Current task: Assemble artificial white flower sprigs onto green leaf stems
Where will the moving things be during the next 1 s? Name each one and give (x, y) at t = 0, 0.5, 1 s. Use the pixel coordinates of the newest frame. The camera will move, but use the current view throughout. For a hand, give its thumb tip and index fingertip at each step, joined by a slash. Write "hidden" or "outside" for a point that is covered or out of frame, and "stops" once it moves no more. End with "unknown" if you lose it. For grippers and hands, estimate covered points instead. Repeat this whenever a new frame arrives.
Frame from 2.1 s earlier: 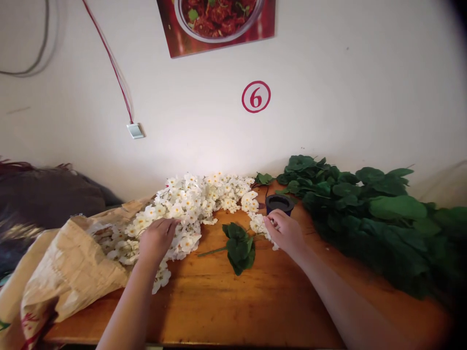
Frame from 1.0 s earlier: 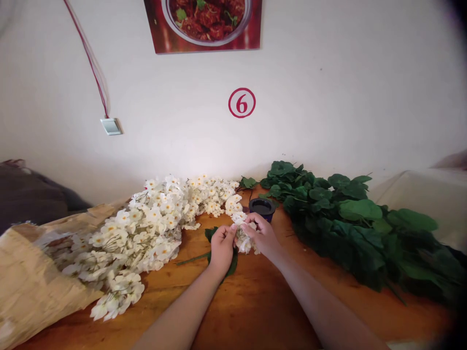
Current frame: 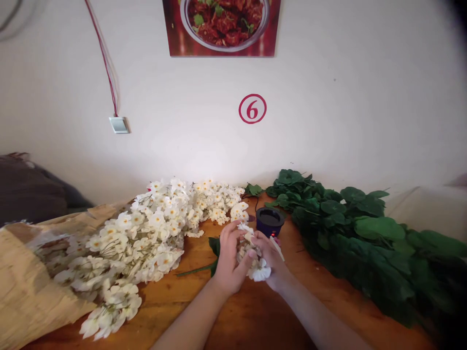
left hand: (252, 252)/(249, 234) (244, 247)/(253, 229) (246, 247)/(257, 241)
right hand: (253, 238)/(253, 243) (252, 238)/(244, 238) (265, 237)/(245, 237)

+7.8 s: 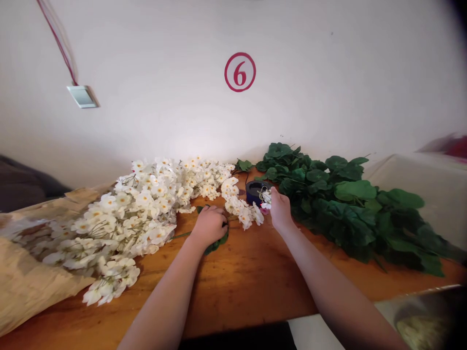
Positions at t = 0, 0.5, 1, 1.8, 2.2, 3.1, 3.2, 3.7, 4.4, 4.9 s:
white flower sprig: (244, 211) (244, 211) (245, 200) (248, 218) stops
small white flower cluster: (266, 199) hidden hidden (271, 196) (270, 195) (270, 196) (270, 193) (257, 183) (254, 180) (261, 175)
left hand: (227, 226)/(226, 227) (235, 233)/(235, 231) (223, 214)/(227, 216) (221, 205)/(224, 203) (229, 212)/(230, 215) (225, 220)/(224, 225) (224, 220)/(222, 225) stops

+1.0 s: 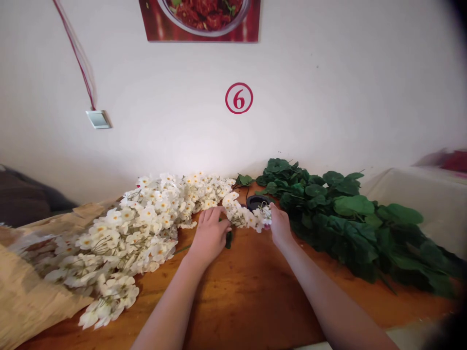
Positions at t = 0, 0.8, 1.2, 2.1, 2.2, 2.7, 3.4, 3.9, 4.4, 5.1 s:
white flower sprig: (247, 215) (250, 233) stops
small white flower cluster: hidden (272, 210) (271, 210) (271, 211) (271, 207) (259, 198) (255, 194) (261, 190) (263, 173) (262, 197)
left hand: (226, 228)/(230, 231) (224, 219)/(226, 218) (231, 227)/(232, 230) (227, 236)/(226, 240) stops

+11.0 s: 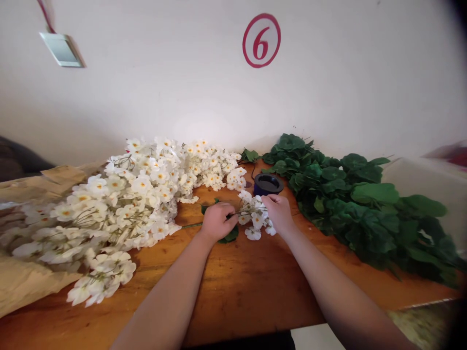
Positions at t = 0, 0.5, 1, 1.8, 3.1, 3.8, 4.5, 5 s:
left hand: (236, 215)/(233, 222) (236, 216)/(232, 223) (241, 211)/(228, 221) (237, 211)/(235, 219) (241, 216)/(242, 225) (239, 216)/(243, 224) (241, 218)/(244, 225) (246, 216)/(244, 223)
right hand: (264, 199)/(272, 207) (262, 199)/(270, 208) (258, 192)/(262, 200) (249, 207)/(252, 208) (252, 220)/(257, 220) (249, 216)/(254, 219) (243, 215)/(249, 218) (249, 208)/(255, 212)

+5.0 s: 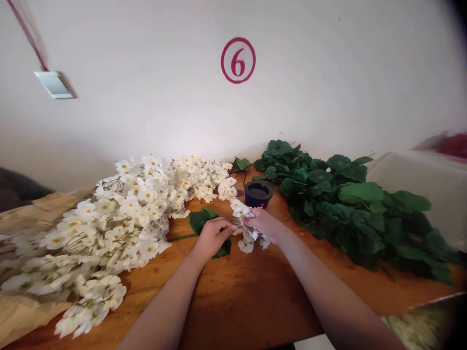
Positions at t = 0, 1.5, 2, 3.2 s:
green leaf stem: (207, 226) (215, 231) (208, 228) (308, 242)
white flower sprig: (247, 226) (245, 204) (235, 186) (234, 145)
left hand: (235, 228)/(234, 235) (217, 212)/(221, 217) (196, 202)/(199, 201) (196, 239)/(202, 235)
right hand: (237, 220)/(244, 223) (228, 231)/(226, 232) (207, 274)/(206, 266) (311, 267)/(299, 283)

